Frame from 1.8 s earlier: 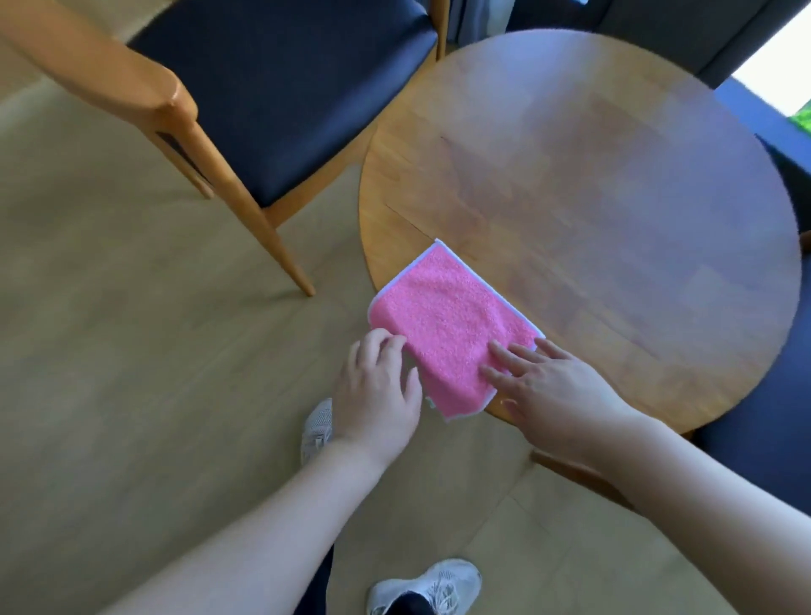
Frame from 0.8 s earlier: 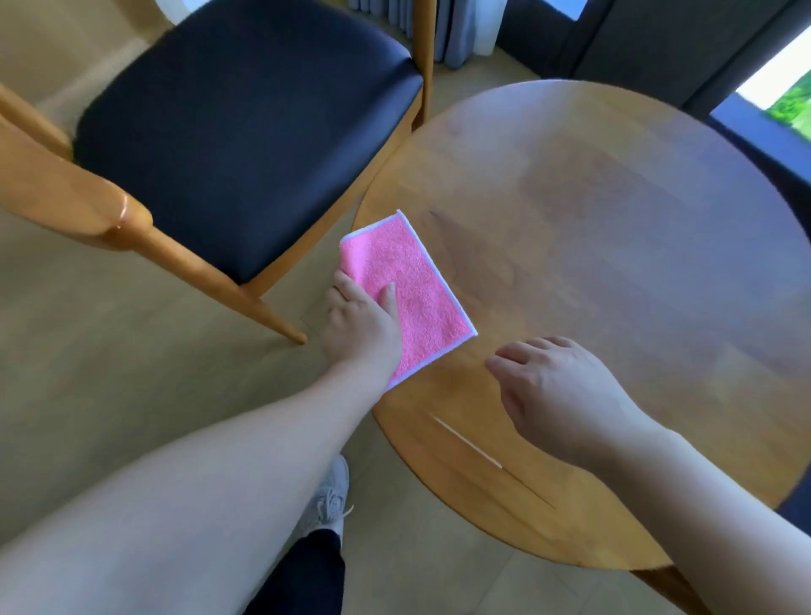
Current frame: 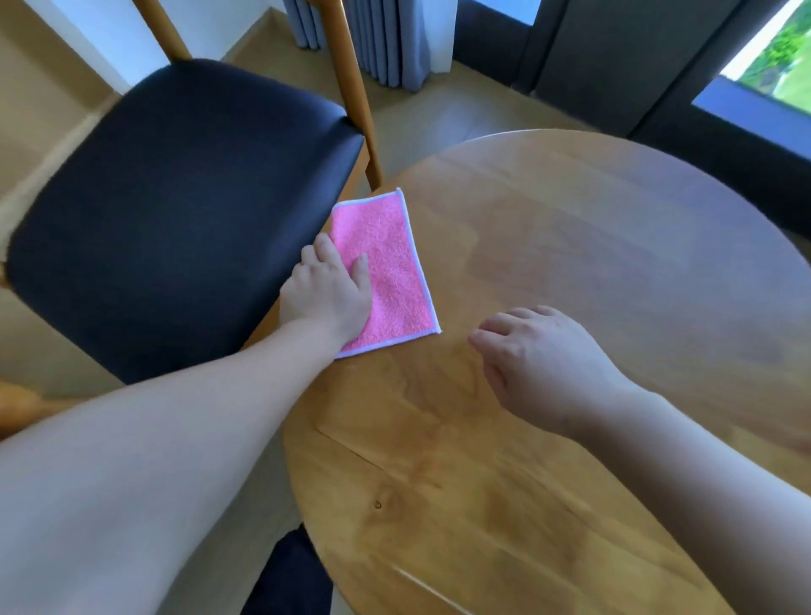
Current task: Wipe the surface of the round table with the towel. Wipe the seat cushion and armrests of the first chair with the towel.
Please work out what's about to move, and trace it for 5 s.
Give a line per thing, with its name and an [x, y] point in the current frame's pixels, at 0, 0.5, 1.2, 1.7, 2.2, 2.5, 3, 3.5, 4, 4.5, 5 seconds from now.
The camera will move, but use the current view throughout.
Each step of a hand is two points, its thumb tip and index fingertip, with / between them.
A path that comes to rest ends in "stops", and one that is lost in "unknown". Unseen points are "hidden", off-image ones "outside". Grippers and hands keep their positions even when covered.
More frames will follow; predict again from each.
pink towel with white trim: [380, 273] [452, 203] [561, 134] hidden hidden hidden hidden hidden hidden hidden outside
left hand: [358, 253]/[317, 233] [440, 175]/[417, 151] [556, 91]/[564, 99] unknown
right hand: [493, 350]/[487, 362] [516, 263]/[502, 275] [600, 297]/[592, 305] unknown

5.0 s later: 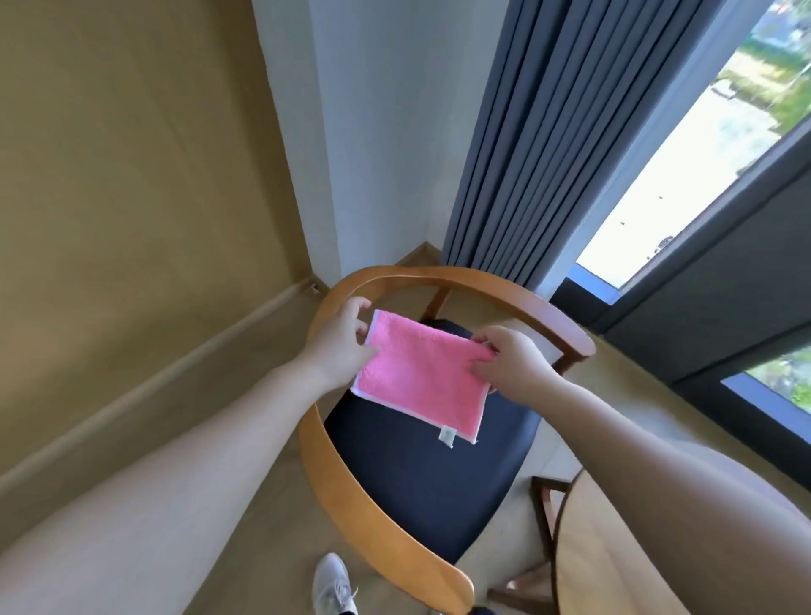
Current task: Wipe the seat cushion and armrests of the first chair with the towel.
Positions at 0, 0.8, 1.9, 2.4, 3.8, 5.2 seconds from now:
pink towel with white trim: [424, 375] [399, 394] [399, 403] [402, 384] [359, 435] [439, 338]
left hand: [377, 345]/[369, 300] [362, 370]/[368, 370] [326, 400]/[339, 392] stops
right hand: [481, 362]/[470, 355] [434, 421]/[433, 406] [379, 406]/[381, 386] [417, 374]/[415, 379] [352, 458]/[329, 446] [437, 346]/[424, 332]

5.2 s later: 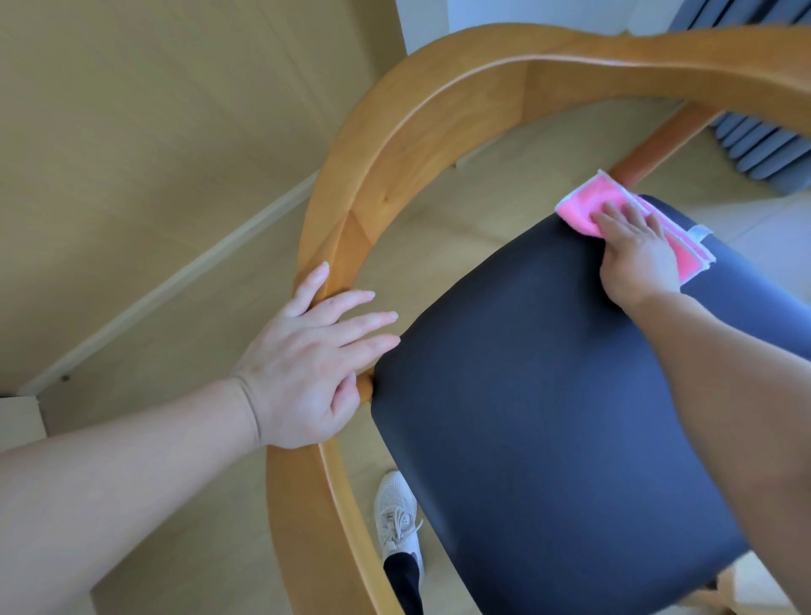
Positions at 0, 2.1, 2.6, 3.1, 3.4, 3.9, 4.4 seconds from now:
pink towel with white trim: [631, 231] [609, 299] [715, 256] [628, 305] [481, 434] [451, 476] [505, 558]
left hand: [348, 373]/[385, 343] [365, 406]/[398, 371] unknown
right hand: [623, 249]/[598, 214] [628, 331]/[586, 293] [717, 298]/[692, 240] [617, 345]/[581, 303] [479, 477]/[443, 442] [456, 503]/[426, 477] [548, 603]/[505, 580]

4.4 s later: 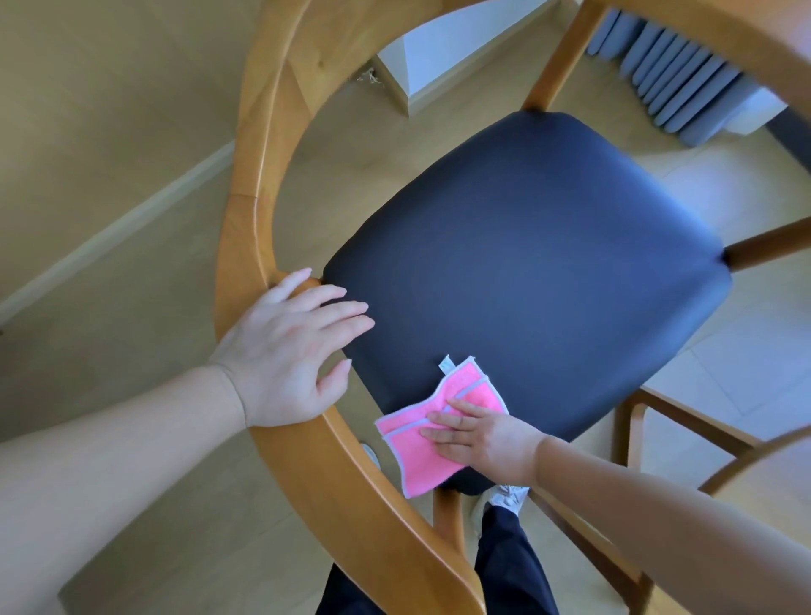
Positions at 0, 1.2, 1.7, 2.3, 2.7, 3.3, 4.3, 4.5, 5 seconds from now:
pink towel with white trim: [440, 426] [501, 309] [480, 452] [539, 388] [676, 270] [579, 294] [625, 203] [553, 250] [454, 398]
left hand: [346, 362]/[359, 325] [365, 398]/[384, 355] [370, 402]/[388, 360] [463, 345]/[480, 311] [486, 318]/[505, 287] [481, 310]/[500, 281] [459, 267]/[476, 240] [438, 278]/[455, 254] [406, 275]/[428, 239]
right hand: [475, 456]/[440, 443] [518, 341]/[483, 305] [484, 486]/[460, 448] [550, 405]/[532, 379] [693, 315]/[665, 271] [586, 330]/[561, 295] [617, 240]/[594, 194] [552, 286]/[522, 242] [460, 430]/[422, 404]

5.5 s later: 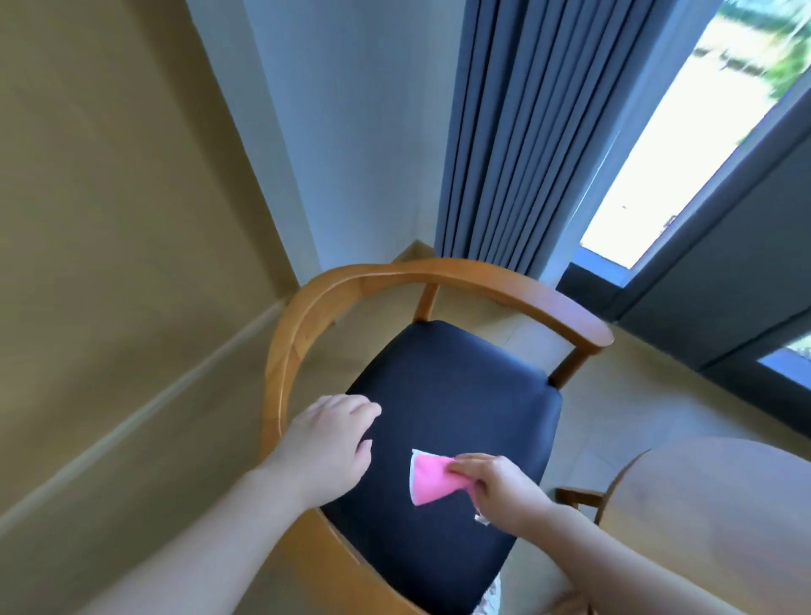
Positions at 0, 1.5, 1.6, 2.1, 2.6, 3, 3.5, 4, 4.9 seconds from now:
pink towel with white trim: [446, 478] outside outside outside outside outside outside [364, 600] [277, 421]
left hand: [375, 431]/[388, 397] outside outside outside outside outside outside outside [150, 570]/[162, 526]
right hand: [471, 480]/[444, 467] [515, 603]/[488, 612] [504, 588]/[475, 595] outside/[432, 593] outside [436, 612]/[424, 555] outside/[413, 570] outside/[377, 542] [272, 461]/[295, 386]

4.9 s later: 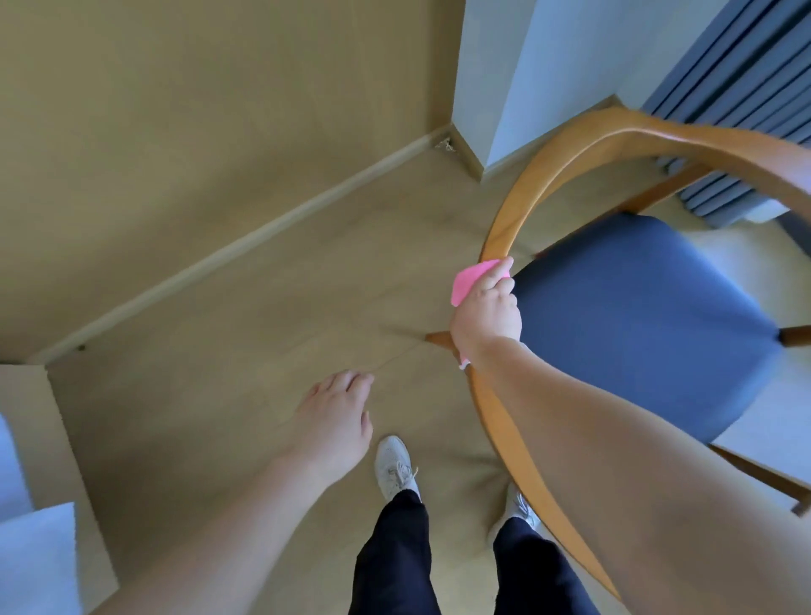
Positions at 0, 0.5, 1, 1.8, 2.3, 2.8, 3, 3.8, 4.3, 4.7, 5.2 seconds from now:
pink towel with white trim: [479, 294] [472, 350] [486, 314] [506, 259] [513, 233] [567, 162] [586, 152] [659, 151] [706, 163] [746, 170] [803, 201]
left hand: [368, 400]/[372, 363] [422, 334]/[430, 319] [482, 320]/[469, 322] [499, 289]/[471, 226] [508, 239]/[494, 219] [548, 185]/[550, 139] [559, 170]/[571, 124] [643, 158]/[657, 128] [701, 183]/[723, 135] [744, 212]/[771, 146] [794, 248]/outside
right hand: [462, 332]/[512, 263] [455, 355]/[510, 305] [513, 324]/[498, 287] [627, 289]/[607, 290] [632, 251]/[606, 248] [689, 202]/[665, 210] [704, 199]/[675, 205] [761, 247]/[749, 251] [792, 281]/[789, 284] outside/[802, 307] outside

